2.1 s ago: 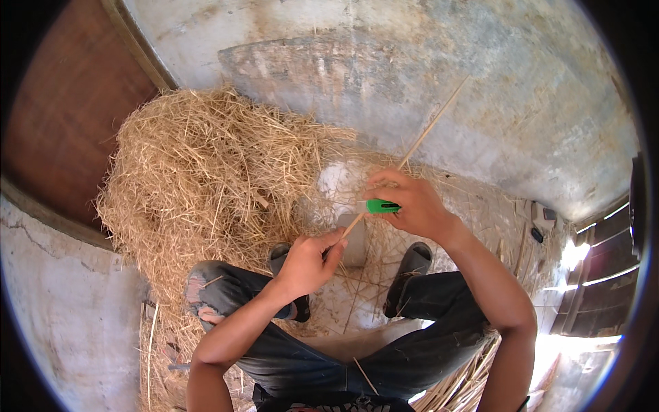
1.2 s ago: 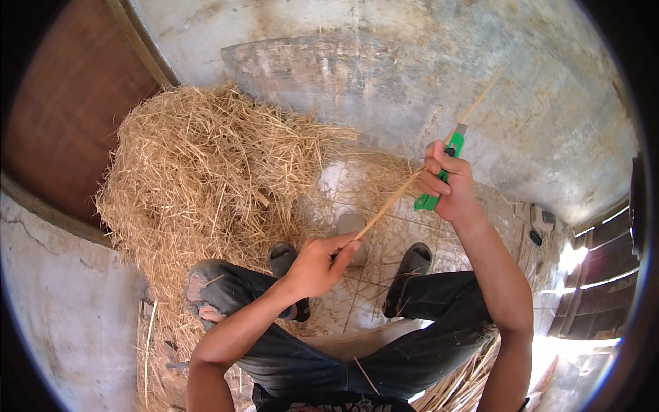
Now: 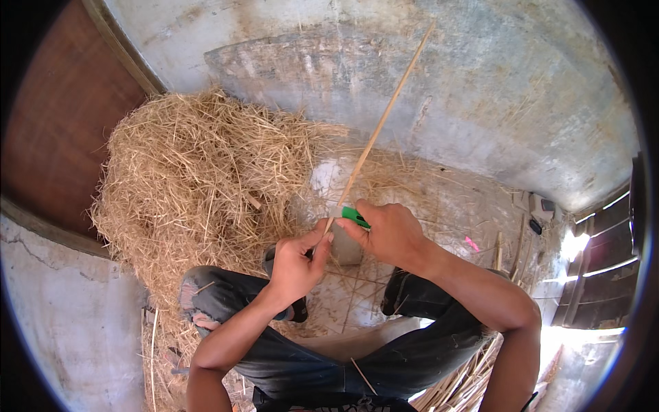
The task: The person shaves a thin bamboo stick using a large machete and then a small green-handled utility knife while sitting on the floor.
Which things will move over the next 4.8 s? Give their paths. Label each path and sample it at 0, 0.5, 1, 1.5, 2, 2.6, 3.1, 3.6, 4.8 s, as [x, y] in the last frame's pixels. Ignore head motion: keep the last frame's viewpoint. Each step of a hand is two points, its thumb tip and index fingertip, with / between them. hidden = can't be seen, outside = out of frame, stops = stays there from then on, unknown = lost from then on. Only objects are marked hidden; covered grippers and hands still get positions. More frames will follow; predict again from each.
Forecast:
thin bamboo stick: [375, 137] [369, 143] [375, 144] [377, 144] [369, 148] [369, 146] [375, 158] [298, 236] [362, 217]
green-handled utility knife: [358, 217] [378, 182] [375, 189] [378, 184] [365, 197] [368, 192] [397, 162] [492, 162] [482, 135]
left hand: [327, 239]/[328, 222] [327, 238]/[324, 223] [325, 242]/[335, 231] [328, 239]/[333, 224] [320, 242]/[326, 230] [321, 241]/[330, 232] [323, 247]/[334, 242] [246, 321]/[260, 319] [282, 338]/[294, 330]
right hand: [343, 226]/[364, 224] [359, 188]/[379, 190] [356, 194]/[370, 202] [362, 189]/[381, 189] [353, 198]/[370, 198] [354, 194]/[370, 199] [384, 162]/[399, 170] [487, 155]/[495, 169] [474, 129]/[477, 143]

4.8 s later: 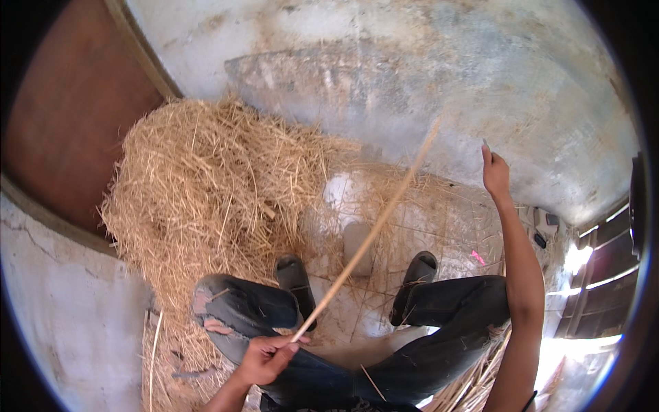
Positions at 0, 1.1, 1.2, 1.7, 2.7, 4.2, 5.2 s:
thin bamboo stick: [377, 228] [354, 195] [346, 182] [337, 174] [349, 182] [391, 320] [366, 204]
green-handled utility knife: [487, 151] [376, 204] [366, 204] [351, 246] hidden [476, 146] [384, 209]
left hand: [297, 342]/[309, 335] [320, 299]/[335, 299] [319, 302]/[338, 301] [309, 293]/[329, 289] [325, 302]/[344, 298] [314, 387]/[334, 386] [333, 312]/[342, 294]
right hand: [480, 145]/[482, 158] [359, 213]/[377, 211] [354, 209]/[373, 210] [339, 252]/[356, 255] [355, 206]/[369, 217] [467, 137]/[471, 153] [358, 219]/[367, 229]

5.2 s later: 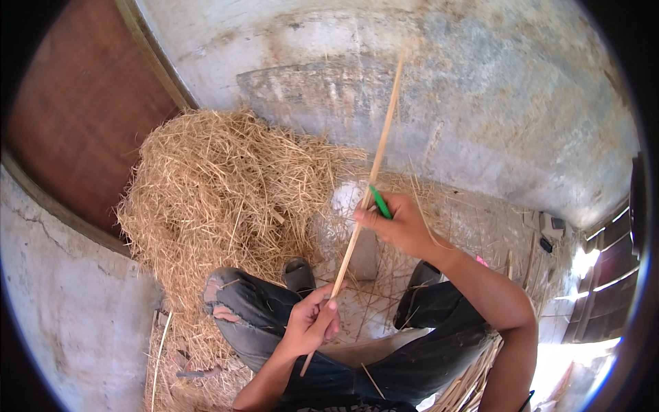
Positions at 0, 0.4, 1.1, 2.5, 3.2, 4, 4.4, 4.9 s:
thin bamboo stick: [366, 201] [351, 202] [370, 261] [375, 286] [330, 220] [353, 256] [312, 254] [360, 230]
green-handled utility knife: [381, 204] [358, 249] [427, 162] hidden [345, 263] [413, 170] [466, 157] [386, 201]
left hand: [335, 302]/[345, 286] [332, 281]/[334, 260] [329, 345]/[333, 327] [294, 364]/[301, 349] [313, 292]/[328, 279] [306, 345]/[320, 332] [279, 349]/[289, 335] [323, 318]/[338, 308]
right hand: [356, 213]/[366, 223] [345, 260]/[366, 255] [421, 159]/[429, 173] [457, 147]/[461, 160] [335, 273]/[352, 267] [406, 167]/[418, 176] [455, 151]/[463, 166] [362, 206]/[364, 219]

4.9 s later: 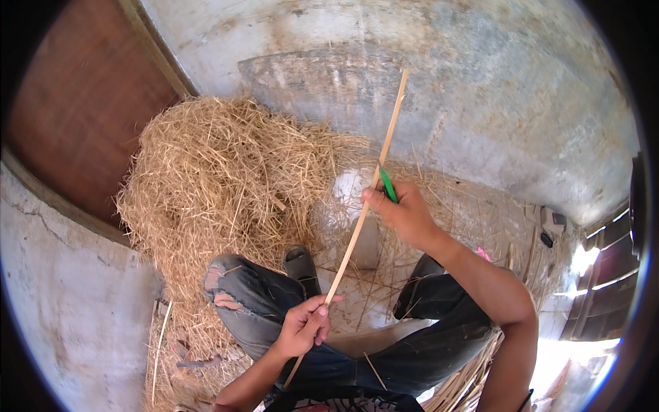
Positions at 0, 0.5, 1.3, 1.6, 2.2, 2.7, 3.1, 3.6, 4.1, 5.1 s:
thin bamboo stick: [362, 217] [340, 209] [322, 252] [301, 213] [326, 244] [325, 258] [344, 252] [323, 269] [309, 301] [317, 289]
green-handled utility knife: [389, 187] [350, 254] [455, 145] [389, 180] [369, 197] [432, 160] [408, 169] [350, 244] [462, 134] [396, 189]
left hand: [324, 307]/[339, 297] [322, 272]/[338, 270] [295, 328]/[310, 320] [283, 271]/[298, 261] [301, 296]/[314, 290] [278, 338]/[293, 333] [297, 331]/[313, 325] [323, 278]/[329, 263] [306, 314]/[313, 302] [319, 301]/[324, 287]
right hand: [365, 193]/[367, 206] [341, 266]/[361, 263] [447, 138]/[454, 153] [377, 184]/[387, 192] [359, 202]/[376, 203] [421, 138]/[413, 156] [384, 167]/[381, 180] [338, 250]/[363, 247] [452, 127]/[458, 145] [381, 189]/[391, 206]

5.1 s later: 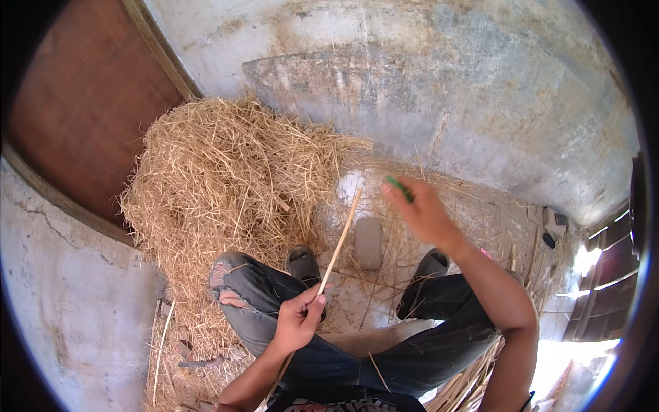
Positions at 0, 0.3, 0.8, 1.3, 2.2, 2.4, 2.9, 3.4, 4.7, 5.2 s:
thin bamboo stick: [322, 286] [327, 272] [316, 290] [329, 295] [341, 275] [364, 241] [364, 223] [356, 189] [313, 254] [339, 206]
green-handled utility knife: [401, 187] [355, 250] [410, 185] [388, 188] [374, 218] [429, 168] [399, 191] [348, 264] [468, 142] [343, 274]
left hand: [324, 299]/[329, 285] [332, 279]/[333, 262] [320, 302]/[321, 288] [332, 305]/[334, 289] [344, 289]/[342, 272] [329, 301]/[334, 286] [322, 300]/[325, 287] [336, 278]/[337, 262] [281, 341]/[288, 329] [323, 288]/[327, 269]
right hand: [386, 187]/[396, 204] [344, 259]/[369, 257] [397, 186]/[409, 200] [376, 197]/[385, 192] [352, 232]/[363, 243] [406, 159]/[404, 173] [371, 199]/[380, 211] [339, 277]/[360, 271] [463, 136]/[468, 155] [335, 282]/[355, 274]

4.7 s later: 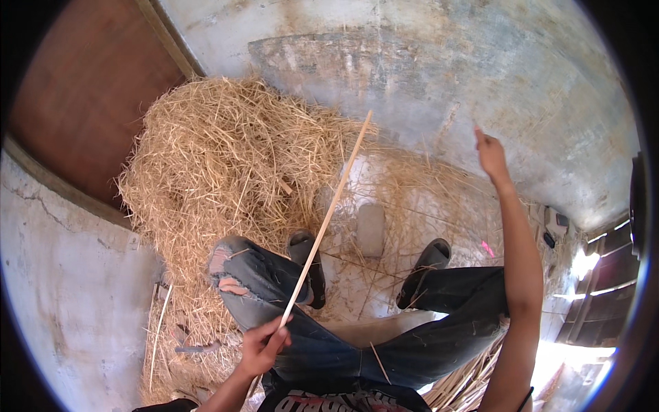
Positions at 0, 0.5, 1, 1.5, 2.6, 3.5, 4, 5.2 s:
thin bamboo stick: [318, 240] [349, 191] [357, 243] [323, 262] [358, 248] [348, 196] [357, 243] [354, 233]
green-handled utility knife: [480, 134] [351, 262] [425, 158] [499, 128] [438, 142] [348, 264] [415, 158] [399, 180]
left hand: [283, 330]/[289, 317] [330, 276]/[334, 256] [321, 308]/[326, 293] [284, 333]/[288, 324] [314, 323]/[317, 309] [323, 276]/[340, 276] [325, 305]/[339, 304] [316, 312]/[326, 303]
right hand: [475, 128]/[478, 147] [343, 271]/[363, 263] [408, 159]/[419, 174] [491, 121]/[493, 137] [428, 142]/[439, 159] [339, 278]/[363, 268] [404, 156]/[415, 171] [387, 182]/[397, 190]

